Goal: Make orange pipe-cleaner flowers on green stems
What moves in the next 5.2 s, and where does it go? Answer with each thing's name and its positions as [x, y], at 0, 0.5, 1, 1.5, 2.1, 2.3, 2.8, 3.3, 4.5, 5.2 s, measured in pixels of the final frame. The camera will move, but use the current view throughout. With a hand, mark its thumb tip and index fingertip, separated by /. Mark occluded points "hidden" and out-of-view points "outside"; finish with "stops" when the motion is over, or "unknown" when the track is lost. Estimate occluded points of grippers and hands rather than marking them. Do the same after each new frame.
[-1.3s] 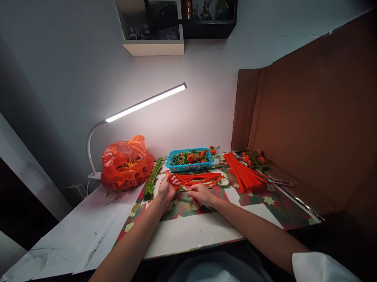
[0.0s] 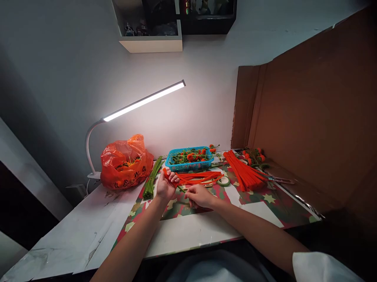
green stem with coiled orange pipe cleaner: [173, 182] [176, 181] [174, 180] [169, 178] [170, 183] [171, 183] [175, 184] [168, 181] [190, 180] [192, 180]
left hand: [164, 169]/[168, 176] [169, 168]/[173, 175] [169, 168]/[173, 176] [162, 167]/[166, 175] [162, 168]/[166, 175] [163, 168]/[168, 176] [170, 170]/[174, 178] [162, 168]/[165, 174] [185, 188]/[189, 182] [190, 184]/[192, 180]
right hand: [186, 195]/[186, 200] [182, 191]/[185, 197] [181, 191]/[183, 198] [182, 192]/[183, 200] [177, 200]/[180, 207] [178, 203]/[179, 210] [178, 196]/[179, 201] [180, 197]/[179, 201] [199, 171]/[193, 169] [201, 170]/[196, 167]

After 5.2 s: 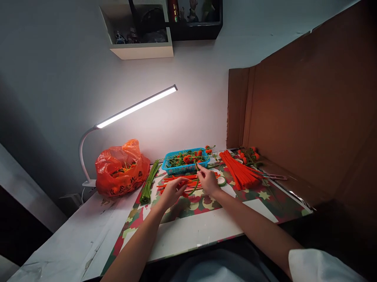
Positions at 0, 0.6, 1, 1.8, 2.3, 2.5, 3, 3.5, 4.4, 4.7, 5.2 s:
left hand: [188, 186]/[189, 182] [184, 184]/[185, 182] [183, 182]/[187, 181] [180, 179]/[182, 176] [182, 181]/[186, 178] [182, 180]/[185, 177] [183, 181]/[187, 177] [183, 180]/[186, 176] [185, 182]/[188, 179] [185, 180]/[184, 177] [183, 179]/[183, 178]
right hand: [198, 171]/[193, 169] [200, 177]/[193, 175] [199, 181]/[190, 179] [196, 176]/[195, 177] [195, 178]/[194, 179] [194, 178]/[194, 178] [196, 177]/[194, 178] [193, 179]/[194, 177] [196, 179]/[194, 179] stops

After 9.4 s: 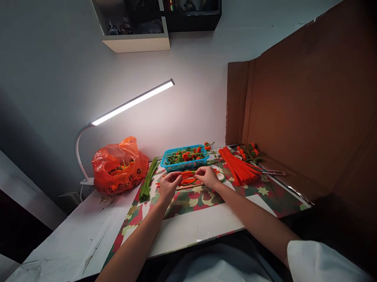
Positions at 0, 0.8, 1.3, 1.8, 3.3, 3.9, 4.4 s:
green stem with coiled orange pipe cleaner: [187, 174] [187, 175] [187, 176] [186, 176] [187, 181] [186, 183] [188, 179]
left hand: [183, 176]/[182, 174] [184, 176]/[182, 176] [183, 176]/[182, 176] [183, 176]/[181, 177] [183, 184]/[184, 186] [182, 184]/[182, 187] [178, 185]/[177, 188]
right hand: [194, 176]/[195, 177] [192, 180]/[194, 180] [191, 180]/[191, 179] [190, 182]/[190, 182] [193, 174]/[192, 176] [193, 170]/[193, 172] [198, 167]/[198, 170]

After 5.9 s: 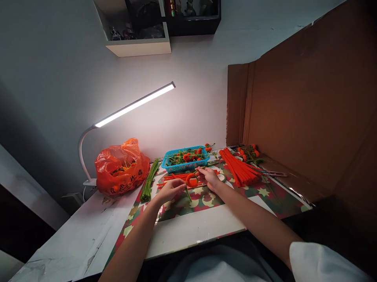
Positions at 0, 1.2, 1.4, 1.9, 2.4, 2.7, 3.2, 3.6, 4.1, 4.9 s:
green stem with coiled orange pipe cleaner: [188, 180] [188, 197] [190, 198] [192, 197] [193, 197] [192, 191] [189, 188] [192, 188] [194, 188] [190, 181]
left hand: [187, 185]/[186, 187] [193, 186]/[196, 196] [194, 187]/[197, 196] [195, 189]/[198, 198] [197, 190]/[201, 199] [194, 182]/[201, 190] [192, 181]/[195, 187] [195, 181]/[196, 190] [197, 181]/[196, 192] [196, 185]/[193, 184]
right hand: [197, 167]/[196, 170] [189, 175]/[190, 178] [191, 172]/[191, 175] [193, 169]/[193, 172] [196, 166]/[196, 169] [197, 165]/[197, 169] [189, 177]/[188, 179] [192, 170]/[191, 174] [195, 165]/[194, 169] [190, 175]/[191, 175]

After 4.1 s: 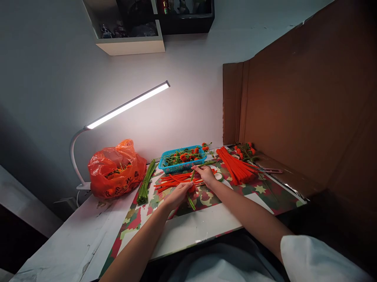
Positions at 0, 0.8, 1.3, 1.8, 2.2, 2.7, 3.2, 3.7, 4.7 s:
green stem with coiled orange pipe cleaner: [191, 188] [187, 181] [185, 182] [184, 182] [186, 180] [186, 180] [183, 175] [179, 178] [187, 182]
left hand: [194, 181]/[194, 192] [193, 185]/[191, 184] [190, 181]/[188, 186] [184, 176]/[186, 178] [186, 180]/[186, 178] [187, 180]/[188, 180] [183, 177]/[181, 177] [183, 178]/[181, 182] [188, 179]/[190, 184]
right hand: [192, 165]/[191, 169] [188, 175]/[188, 175] [186, 179]/[186, 180] [184, 185]/[186, 180] [186, 180]/[188, 178] [186, 179]/[188, 179] [185, 180]/[190, 185] [186, 182]/[188, 187] [186, 176]/[185, 179]

